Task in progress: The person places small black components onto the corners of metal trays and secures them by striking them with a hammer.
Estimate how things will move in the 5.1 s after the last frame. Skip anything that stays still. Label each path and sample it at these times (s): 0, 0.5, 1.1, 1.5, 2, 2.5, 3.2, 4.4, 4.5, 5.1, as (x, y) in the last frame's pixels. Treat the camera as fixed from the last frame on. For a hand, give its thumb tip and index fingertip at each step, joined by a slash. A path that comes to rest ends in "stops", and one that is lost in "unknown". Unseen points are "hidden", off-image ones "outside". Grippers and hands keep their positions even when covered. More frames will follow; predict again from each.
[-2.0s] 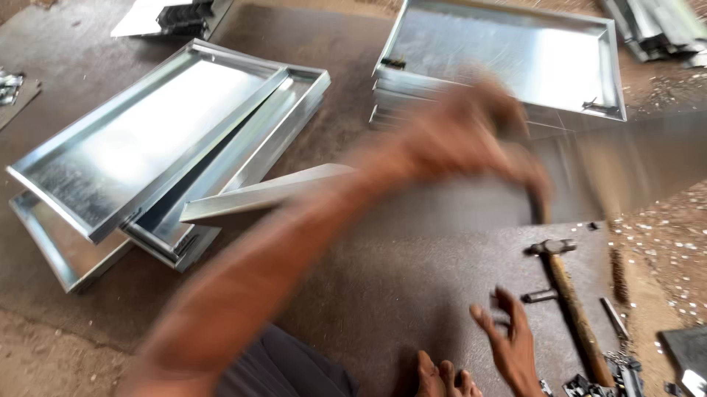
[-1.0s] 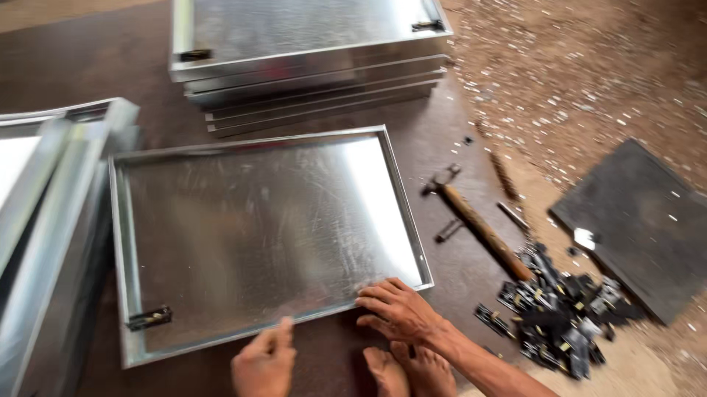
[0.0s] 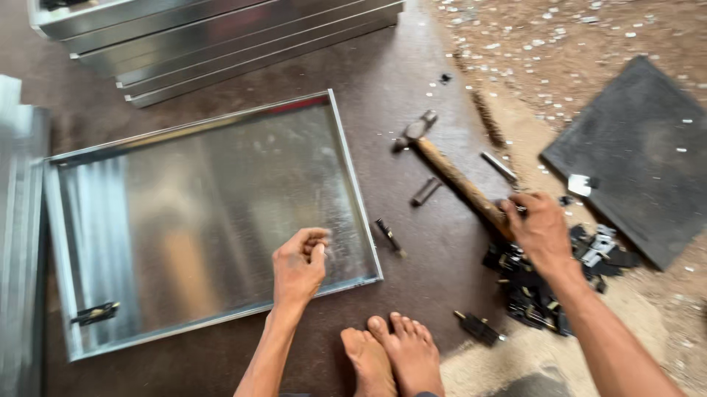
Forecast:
wooden-handled hammer: (455, 180) (455, 180) (455, 180) (455, 180) (455, 180) (455, 180) (441, 164) (410, 255) (422, 256) (499, 290)
black latch with brass pin: (389, 236) (399, 221) (404, 186) (335, 237) (352, 239) (358, 235) (362, 227) (353, 237) (352, 236) (357, 233)
left hand: (329, 245)/(333, 231) (384, 212)/(396, 206) (382, 199)/(390, 194) (339, 253)/(336, 232) (343, 250)/(353, 243) (352, 247)/(349, 232) (362, 240)/(358, 227) (356, 244)/(356, 239) (357, 242)/(356, 238) (447, 196)/(462, 178)
right hand: (501, 201)/(505, 195) (497, 205)/(500, 203) (426, 240)/(425, 233) (404, 246)/(404, 238) (384, 234)/(383, 226) (376, 247)/(386, 239) (457, 195)/(473, 180) (430, 289)/(441, 306) (436, 289)/(445, 307) (506, 331)/(498, 354)

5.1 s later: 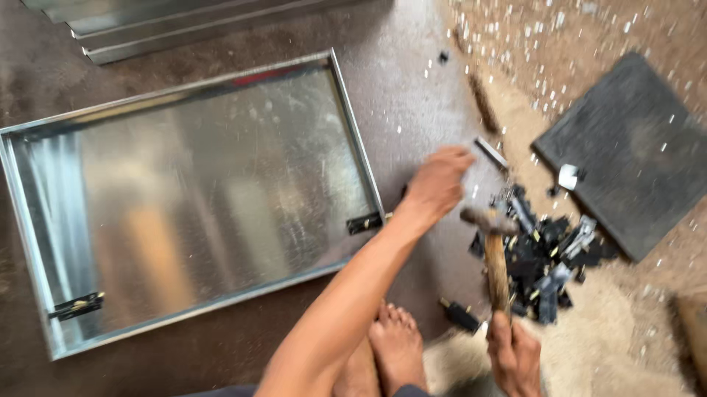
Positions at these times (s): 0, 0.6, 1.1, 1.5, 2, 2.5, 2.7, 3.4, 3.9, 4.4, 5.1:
shiny metal tray: (193, 204) (193, 204) (193, 204) (193, 204) (193, 204) (193, 204) (193, 204) (193, 204) (193, 204) (193, 204) (208, 202)
wooden-handled hammer: (497, 276) (495, 274) (576, 264) (497, 279) (488, 275) (491, 272) (484, 262) (626, 322) (491, 284) (510, 303) (510, 303)
thin steel punch: (492, 153) (370, 177) (378, 204) (374, 197) (486, 254) stops
short thick dark punch: (424, 168) (424, 168) (424, 168) (423, 169) (420, 171) (369, 200) (375, 205) (367, 209) (404, 321) stops
left hand: (451, 179)/(469, 161) (386, 185)/(386, 170) (372, 216)/(381, 197) (364, 213)/(378, 199) (423, 204)/(412, 179) (369, 200)/(374, 183) (368, 203)/(377, 186) (365, 201)/(375, 184) (375, 235)/(377, 218) (376, 237)/(357, 208) (374, 263)/(350, 215)
right hand: (501, 317)/(491, 338) (506, 313)/(502, 336) (537, 312)/(516, 323) (487, 305)/(482, 291) (497, 306)/(504, 328) (505, 304)/(505, 330) (501, 293)/(509, 328) (523, 291)/(507, 293) (501, 318)/(508, 305) (506, 185)/(508, 182) (439, 273)/(437, 260)

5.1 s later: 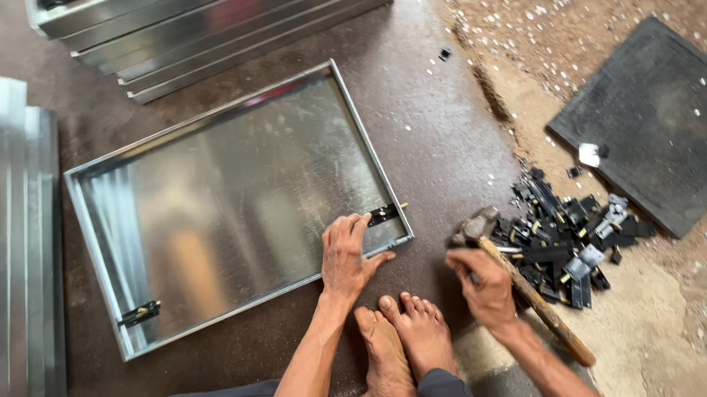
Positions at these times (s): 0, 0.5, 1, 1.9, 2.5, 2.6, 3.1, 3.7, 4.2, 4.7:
shiny metal tray: (234, 207) (221, 205) (214, 194) (210, 199) (212, 209) stops
wooden-handled hammer: (528, 292) (528, 292) (507, 261) (435, 245) (438, 243) (439, 252) (424, 255) (453, 228) (466, 278) (483, 247)
left hand: (389, 258)/(362, 214) (361, 232)/(343, 227) (367, 242)/(357, 237) (365, 244)/(361, 239) (366, 195)/(351, 192) (368, 192)/(352, 187) (362, 193)/(353, 187) (369, 200)/(358, 185) (367, 199)/(356, 188) (375, 208)/(356, 210)
right hand: (453, 263)/(450, 251) (392, 225)/(391, 209) (521, 294)/(549, 282) (462, 287)/(466, 310) (464, 293)/(467, 314) (461, 295)/(464, 311) (460, 291)/(461, 311) (454, 283)/(458, 299) (493, 315)/(491, 315) (509, 280)/(519, 283)

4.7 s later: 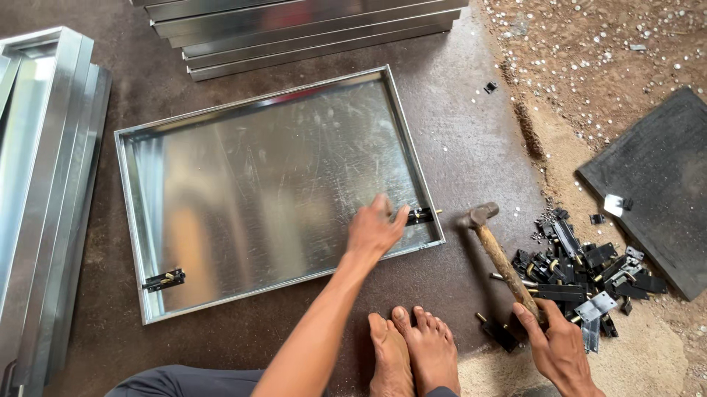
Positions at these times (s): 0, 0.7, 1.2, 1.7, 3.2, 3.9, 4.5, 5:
shiny metal tray: (274, 191) (277, 190) (275, 191) (275, 191) (275, 191) (265, 163) (226, 204) (240, 211)
wooden-handled hammer: (506, 270) (485, 248) (500, 242) (514, 244) (503, 248) (496, 280) stops
black latch with brass pin: (416, 216) (416, 216) (416, 216) (416, 216) (416, 216) (227, 198) (21, 179) (119, 185)
left hand: (408, 215)/(387, 214) (404, 260)/(380, 255) (423, 222)/(395, 234) (431, 232)/(392, 235) (407, 228)/(384, 247) (376, 202)/(346, 178) (132, 316)/(99, 251) (417, 311)/(406, 295)
right hand: (523, 307)/(532, 312) (510, 282)/(501, 315) (518, 284)/(510, 307) (540, 283)/(548, 264) (553, 256)/(529, 232) (423, 287)/(425, 265) (379, 221)/(387, 208) (329, 295)/(325, 285)

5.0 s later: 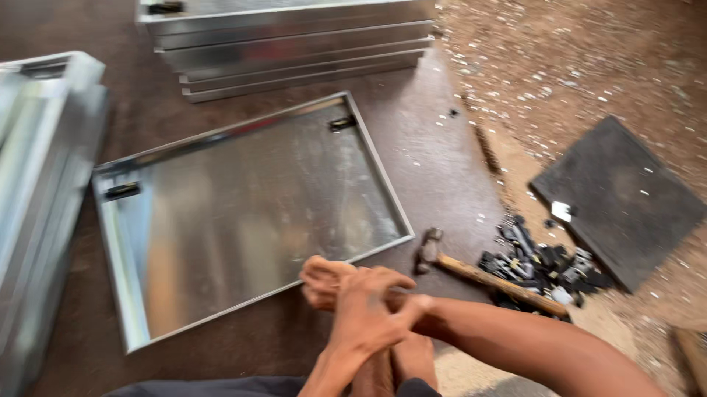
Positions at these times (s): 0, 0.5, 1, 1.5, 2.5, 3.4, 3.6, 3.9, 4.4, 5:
shiny metal tray: (245, 215) (245, 215) (245, 215) (249, 239) (272, 216) (261, 238) (290, 236) (279, 57) outside outside
black latch with brass pin: (123, 191) (123, 191) (123, 191) (123, 191) (123, 191) (100, 216) (135, 188) outside hidden hidden
black latch with brass pin: hidden hidden hidden (534, 253) (359, 223) (455, 249) stops
left hand: (412, 298)/(402, 286) (439, 317)/(424, 315) (398, 297)/(402, 291) (323, 318)/(308, 308) (371, 234)/(364, 217) (122, 325)/(128, 337) (138, 298)/(141, 318) (101, 154)/(106, 168) outside outside
right hand: (328, 298)/(324, 289) (321, 313)/(325, 304) (326, 313)/(325, 308) (528, 256)/(547, 252) (469, 220)/(473, 216) (379, 313)/(378, 294) (424, 307)/(420, 293) (466, 176)/(466, 173) outside (316, 156)/(320, 139)

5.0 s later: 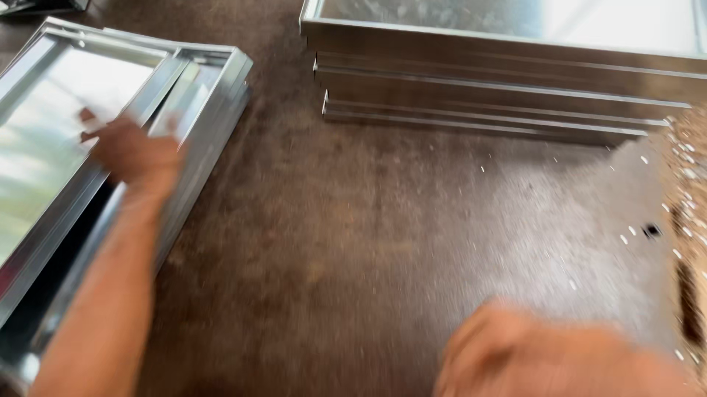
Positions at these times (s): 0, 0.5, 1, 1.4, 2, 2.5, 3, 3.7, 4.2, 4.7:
shiny metal tray: (61, 143) (47, 328) (333, 317) (319, 305) (327, 334) stops
black latch with brass pin: outside outside outside outside outside (472, 325) (524, 293) (542, 297) (549, 309) (540, 310)
left hand: (176, 112)/(100, 103) (167, 350)/(137, 352) outside outside outside/(440, 385) (446, 323)/(452, 300) (488, 297)/(498, 289) (512, 303)/(513, 288) (517, 312)/(519, 298) (513, 310)/(515, 296)
right hand: (490, 298)/(499, 275) outside outside outside outside outside (550, 307)/(553, 295) (536, 316)/(543, 315) outside outside

